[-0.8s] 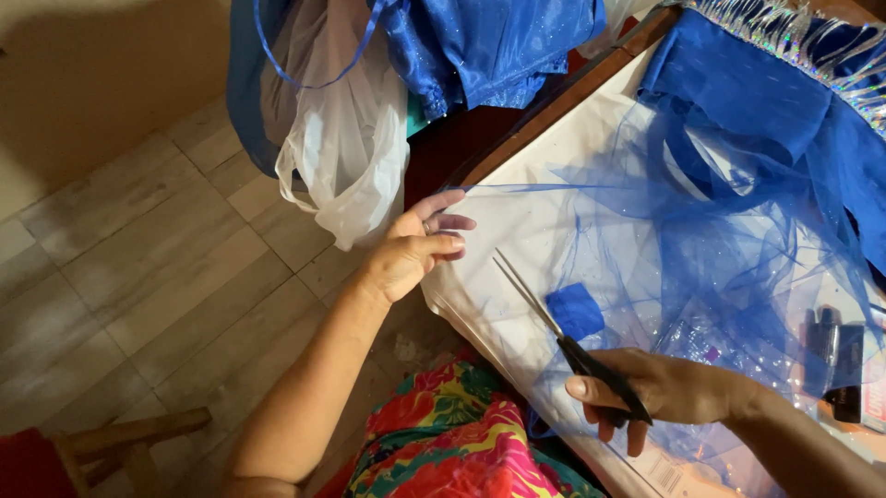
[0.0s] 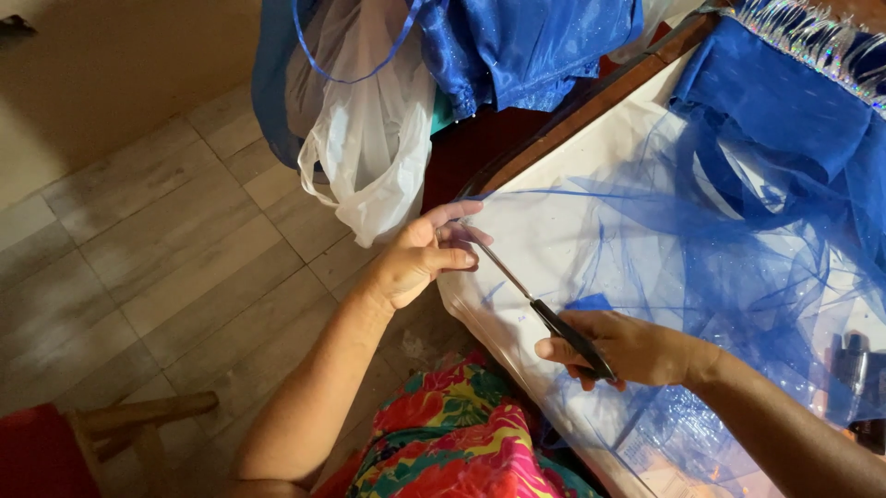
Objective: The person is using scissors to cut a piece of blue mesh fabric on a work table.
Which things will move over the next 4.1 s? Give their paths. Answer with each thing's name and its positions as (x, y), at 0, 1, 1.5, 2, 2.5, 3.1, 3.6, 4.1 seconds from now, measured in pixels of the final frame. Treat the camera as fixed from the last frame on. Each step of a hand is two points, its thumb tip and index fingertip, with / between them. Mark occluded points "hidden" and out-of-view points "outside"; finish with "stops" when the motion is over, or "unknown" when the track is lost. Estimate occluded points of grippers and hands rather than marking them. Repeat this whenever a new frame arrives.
black-handled scissors: (540, 308) (536, 309) (522, 300) (513, 295) (503, 290) (499, 286) (790, 208) outside
large blue mesh fabric: (720, 270) (717, 270) (717, 265) (717, 264) (717, 265) (716, 265) (788, 327) (788, 327)
narrow blue mesh strip: hidden hidden hidden hidden hidden hidden (522, 329) (539, 308)
left hand: (475, 262)/(479, 206) (457, 229)/(453, 227) (454, 233)/(448, 231) (447, 237)/(437, 240) (442, 238)/(431, 242) (442, 240)/(432, 241) (462, 246)/(462, 246) (510, 283)/(518, 285)
right hand: (535, 353)/(565, 367) (534, 351)/(562, 368) (520, 340)/(545, 361) (510, 337)/(532, 357) (497, 330)/(524, 352) (491, 323)/(520, 346) (672, 267)/(678, 291) outside

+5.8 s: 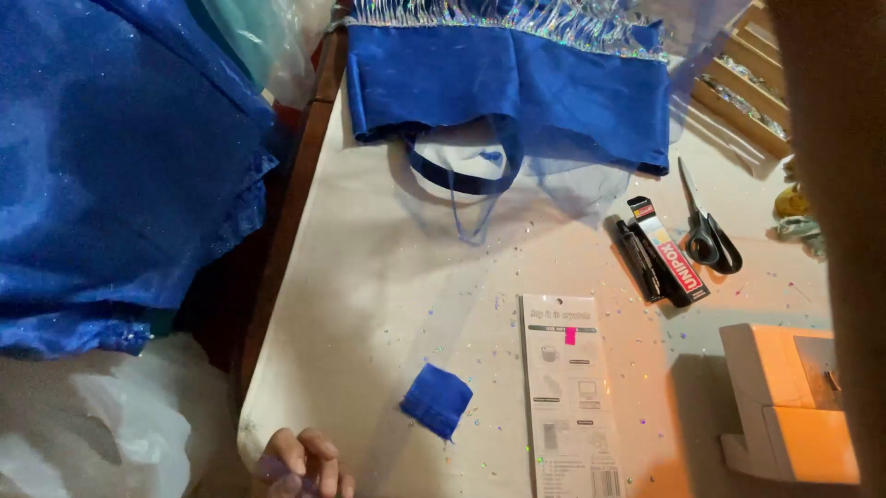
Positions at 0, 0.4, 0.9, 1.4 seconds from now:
large blue mesh fabric: hidden (622, 87) (624, 24) (628, 48)

